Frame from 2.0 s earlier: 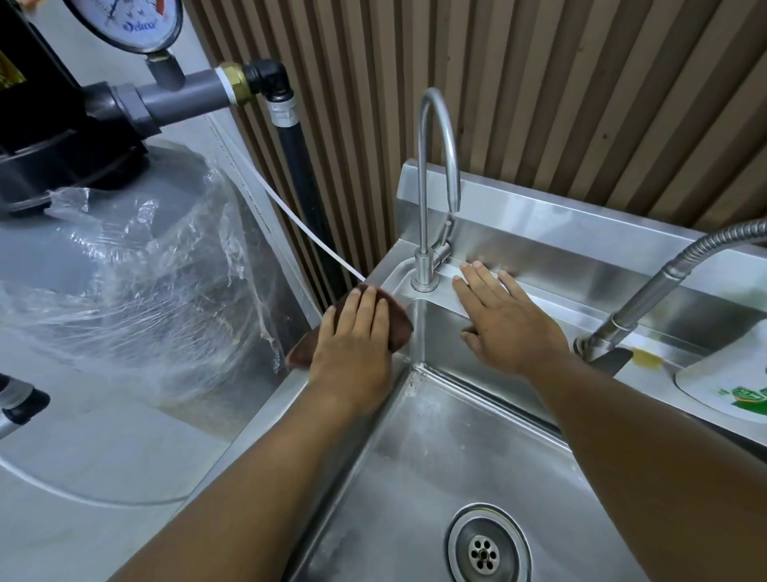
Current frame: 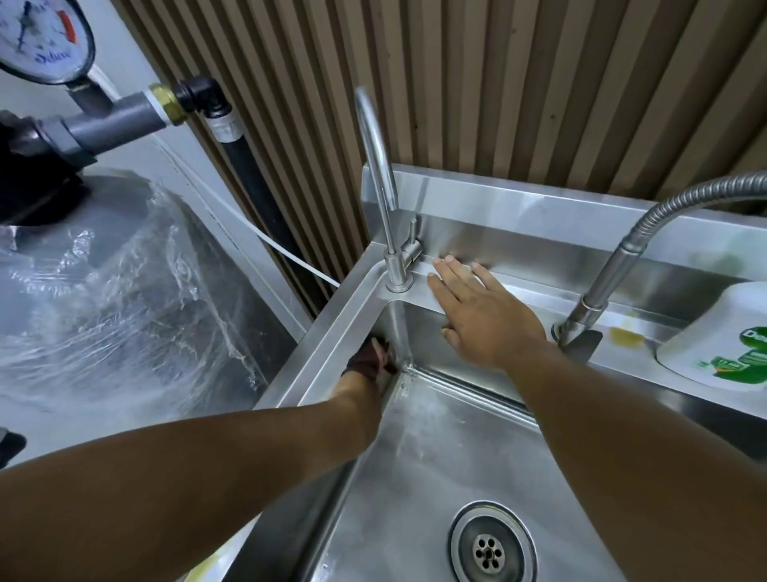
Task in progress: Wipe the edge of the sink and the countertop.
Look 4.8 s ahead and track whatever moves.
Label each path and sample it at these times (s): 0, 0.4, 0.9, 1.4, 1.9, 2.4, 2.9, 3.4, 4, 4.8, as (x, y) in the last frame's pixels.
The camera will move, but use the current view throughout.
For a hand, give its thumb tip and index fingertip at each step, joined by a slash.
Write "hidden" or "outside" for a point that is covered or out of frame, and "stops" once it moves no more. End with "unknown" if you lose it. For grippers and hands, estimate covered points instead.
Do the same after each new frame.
brown cleaning cloth: hidden hidden hidden (307, 371) (351, 317) (373, 288) (323, 356) (304, 410) (288, 409) (224, 509)
right hand: (446, 324)/(436, 270) (447, 326)/(437, 272) (450, 329)/(440, 274) (450, 329)/(440, 275) (449, 330)/(439, 276) (448, 330)/(439, 274) (451, 331)/(442, 276) (358, 405)/(372, 390) (271, 429)/(287, 413) (149, 517)/(231, 503)

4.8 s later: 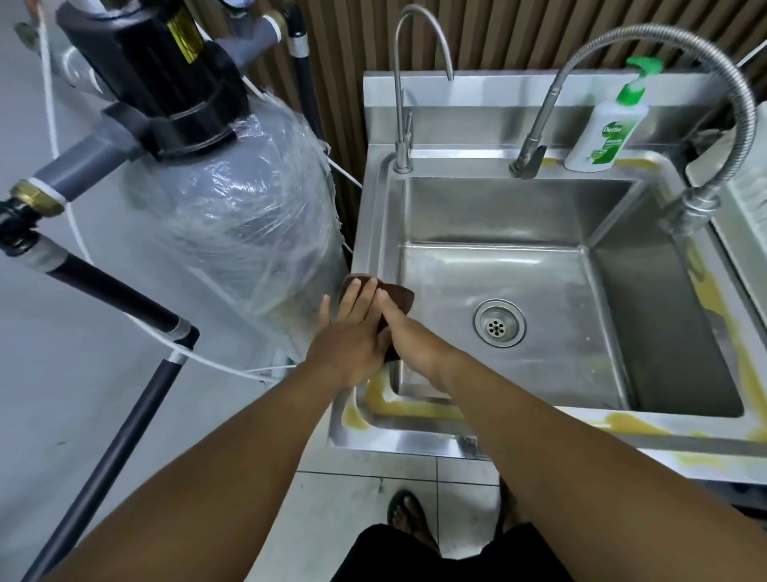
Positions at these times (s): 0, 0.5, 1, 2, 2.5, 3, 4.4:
brown cleaning cloth: (380, 302) (375, 364) (371, 378) (378, 403) (454, 421) (420, 416) (522, 419)
left hand: (386, 327)/(385, 291) (382, 396)/(372, 349) (389, 411)/(367, 360) (431, 456)/(370, 390) (554, 475)/(449, 402) (495, 481)/(404, 397) (599, 532)/(507, 397)
right hand: (373, 283)/(373, 309) (360, 361)/(368, 409) (367, 396)/(392, 407) (398, 443)/(404, 403) (477, 444)/(489, 447) (435, 453)/(441, 416) (548, 489)/(530, 408)

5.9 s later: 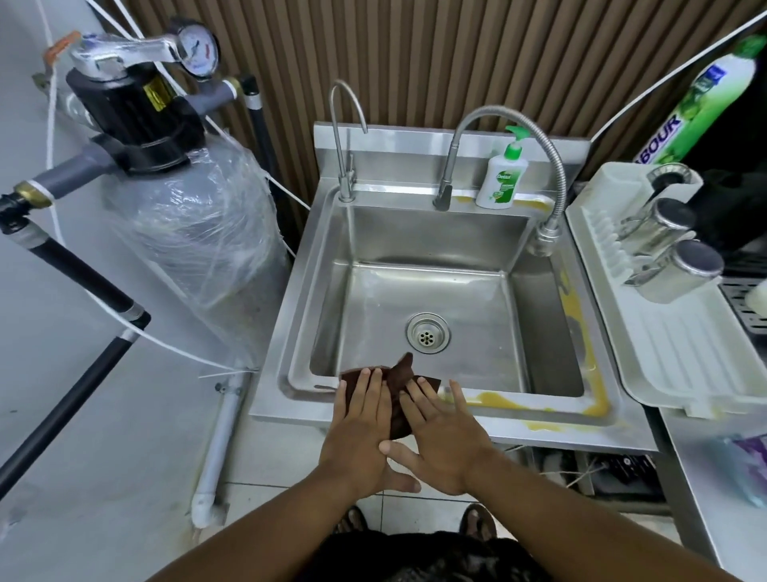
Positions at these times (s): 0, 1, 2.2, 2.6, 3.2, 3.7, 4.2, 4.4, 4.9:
brown cleaning cloth: (392, 386) (315, 386) (436, 391) (338, 380) (345, 382) (431, 391) (432, 398) (378, 393) (303, 360)
left hand: (423, 482)/(384, 381) (324, 469)/(304, 392) (452, 480)/(425, 380) (367, 454)/(340, 376) (363, 403)/(360, 382) (451, 418)/(432, 393) (430, 444)/(430, 380) (378, 453)/(373, 390) (308, 435)/(306, 358)
right hand: (382, 443)/(402, 388) (285, 438)/(324, 381) (425, 439)/(443, 390) (325, 398)/(353, 367) (319, 360)/(356, 391) (414, 370)/(439, 406) (405, 434)/(435, 381) (348, 432)/(381, 373) (258, 405)/(307, 356)

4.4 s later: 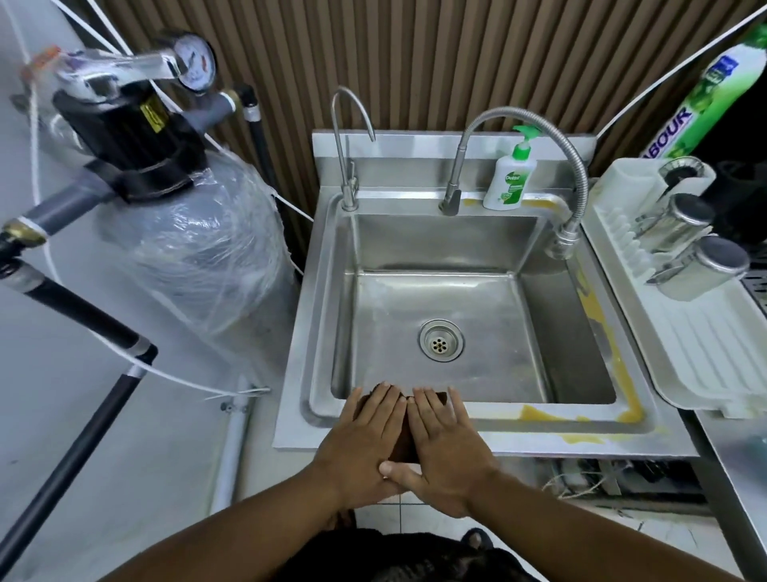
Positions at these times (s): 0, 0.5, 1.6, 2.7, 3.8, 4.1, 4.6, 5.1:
brown cleaning cloth: (405, 415) (323, 386) (318, 378) (467, 418) (461, 418) (515, 425) (486, 425) (558, 424)
left hand: (411, 480)/(397, 410) (335, 467)/(325, 382) (352, 455)/(327, 381) (408, 389)/(411, 370) (408, 370)/(399, 359) (402, 360)/(391, 344) (414, 364)/(398, 345) (481, 358)/(461, 349)
right hand: (383, 465)/(407, 394) (282, 440)/(326, 380) (274, 410)/(319, 379) (458, 415)/(479, 390) (435, 444)/(441, 408) (485, 420)/(501, 400) (460, 451)/(470, 419) (514, 416)/(539, 408)

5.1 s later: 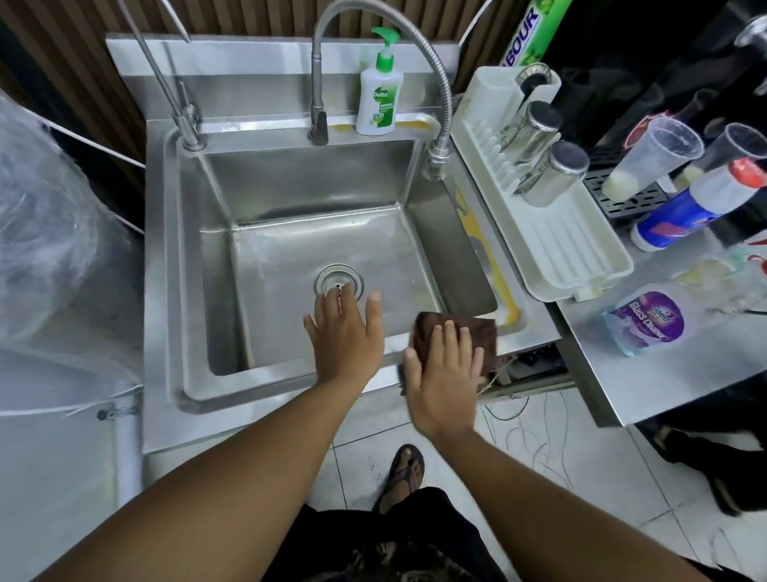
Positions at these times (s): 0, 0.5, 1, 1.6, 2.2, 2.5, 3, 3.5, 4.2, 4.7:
brown cleaning cloth: (452, 342) (531, 323) (512, 327) (525, 318) (511, 322) (448, 348) (469, 342) (507, 324) (463, 344) (523, 318)
left hand: (371, 296)/(353, 291) (394, 304)/(366, 289) (396, 304)/(367, 288) (394, 304)/(367, 291) stops
right hand: (411, 346)/(435, 331) (497, 326)/(529, 313) (478, 322)/(514, 308) (492, 319)/(533, 309) (478, 315)/(518, 305) (417, 360)/(441, 335) (444, 355)/(456, 330) (481, 336)/(494, 319) (443, 360)/(449, 334) (496, 328)/(508, 311)

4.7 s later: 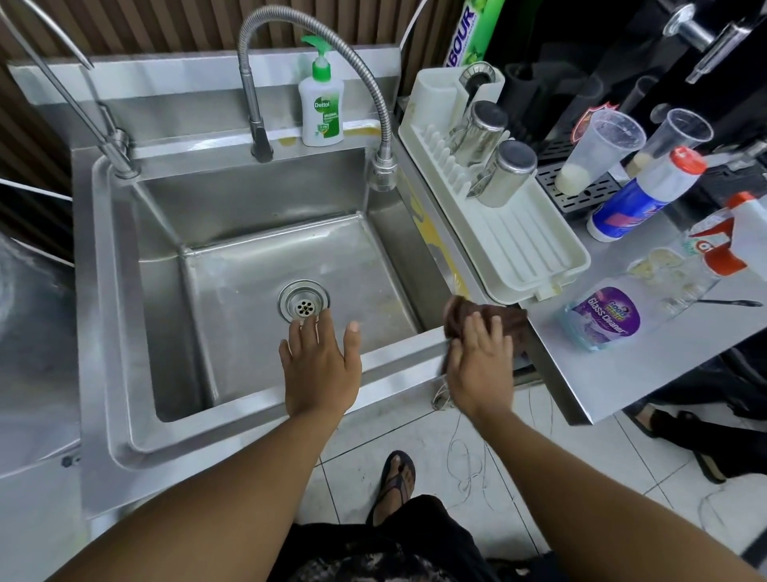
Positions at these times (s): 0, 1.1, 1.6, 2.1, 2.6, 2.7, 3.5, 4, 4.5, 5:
brown cleaning cloth: (484, 325) (498, 323) (420, 353) (413, 358) (300, 400) (265, 415) (225, 430) (141, 442) (188, 432) (336, 389)
left hand: (350, 324)/(326, 315) (348, 324)/(326, 316) (344, 323)/(325, 311) (222, 351)/(219, 327) (182, 379)/(175, 356) (175, 377)/(169, 352) (284, 400)/(244, 410) (198, 429)/(162, 387) (256, 402)/(229, 408) (395, 358)/(352, 362)
right hand: (458, 339)/(470, 318) (481, 341)/(487, 320) (401, 366)/(401, 339) (351, 355)/(384, 364) (213, 432)/(267, 397) (174, 465)/(230, 398) (322, 374)/(339, 357) (322, 375)/(339, 360) (333, 357)/(335, 335) (448, 345)/(445, 330)

